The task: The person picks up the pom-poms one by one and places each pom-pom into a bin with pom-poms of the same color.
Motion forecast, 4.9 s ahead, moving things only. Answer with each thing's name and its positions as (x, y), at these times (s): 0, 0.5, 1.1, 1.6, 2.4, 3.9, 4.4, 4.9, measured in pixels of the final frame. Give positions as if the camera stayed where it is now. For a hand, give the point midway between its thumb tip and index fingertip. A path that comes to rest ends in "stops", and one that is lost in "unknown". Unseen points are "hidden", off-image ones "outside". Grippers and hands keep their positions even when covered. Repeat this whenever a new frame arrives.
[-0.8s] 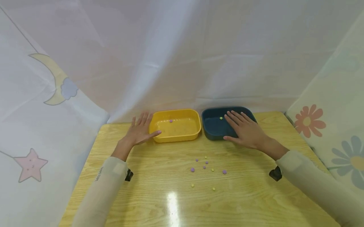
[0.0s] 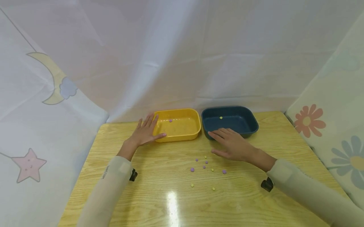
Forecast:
small purple pom-pom: (197, 160) (197, 160) (197, 160) (197, 160) (195, 157) (187, 120) (186, 117) (176, 124)
right hand: (213, 143) (207, 153) (202, 158) (199, 161) (198, 158) (191, 121) (190, 116) (193, 115)

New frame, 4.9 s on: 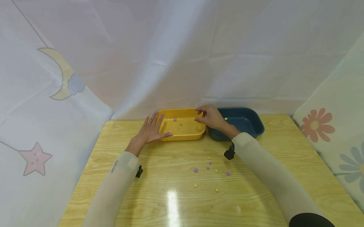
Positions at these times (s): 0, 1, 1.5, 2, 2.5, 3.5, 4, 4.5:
large purple pom-pom: (228, 173) (228, 173) (228, 173) (228, 173) (228, 173) (228, 173) (228, 172) (225, 165)
right hand: (198, 115) (203, 127) (209, 139) (217, 151) (226, 161) (231, 174) (231, 174) (228, 168)

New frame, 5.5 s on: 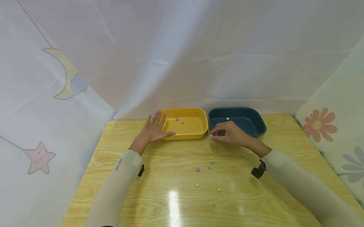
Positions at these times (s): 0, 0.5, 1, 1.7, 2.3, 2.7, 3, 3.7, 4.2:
large purple pom-pom: (212, 136) (202, 126) (198, 118) (197, 113) (195, 125) stops
right hand: (215, 138) (205, 127) (201, 119) (200, 113) (203, 112) (205, 114) (204, 119) (204, 135) (204, 153)

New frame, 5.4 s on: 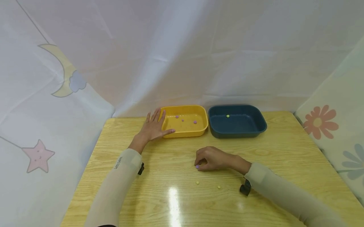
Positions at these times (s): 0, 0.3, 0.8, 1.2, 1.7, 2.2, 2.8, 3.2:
large purple pom-pom: (197, 166) (197, 166) (198, 161) (198, 149) (197, 133) (197, 121) (196, 113) (197, 111)
right hand: (200, 169) (200, 169) (201, 163) (201, 151) (200, 136) (200, 122) (199, 114) (200, 112)

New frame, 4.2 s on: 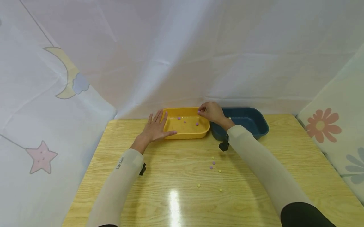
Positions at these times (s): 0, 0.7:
large purple pom-pom: (199, 112) (197, 122)

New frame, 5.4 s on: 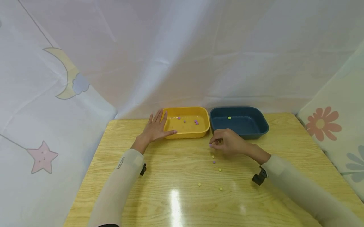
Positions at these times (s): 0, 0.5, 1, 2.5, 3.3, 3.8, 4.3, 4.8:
small purple pom-pom: (210, 146) (208, 132) (205, 120) (201, 110) (193, 117) stops
right hand: (215, 147) (212, 133) (209, 121) (205, 110) (207, 114) (208, 124) (209, 139) (216, 152)

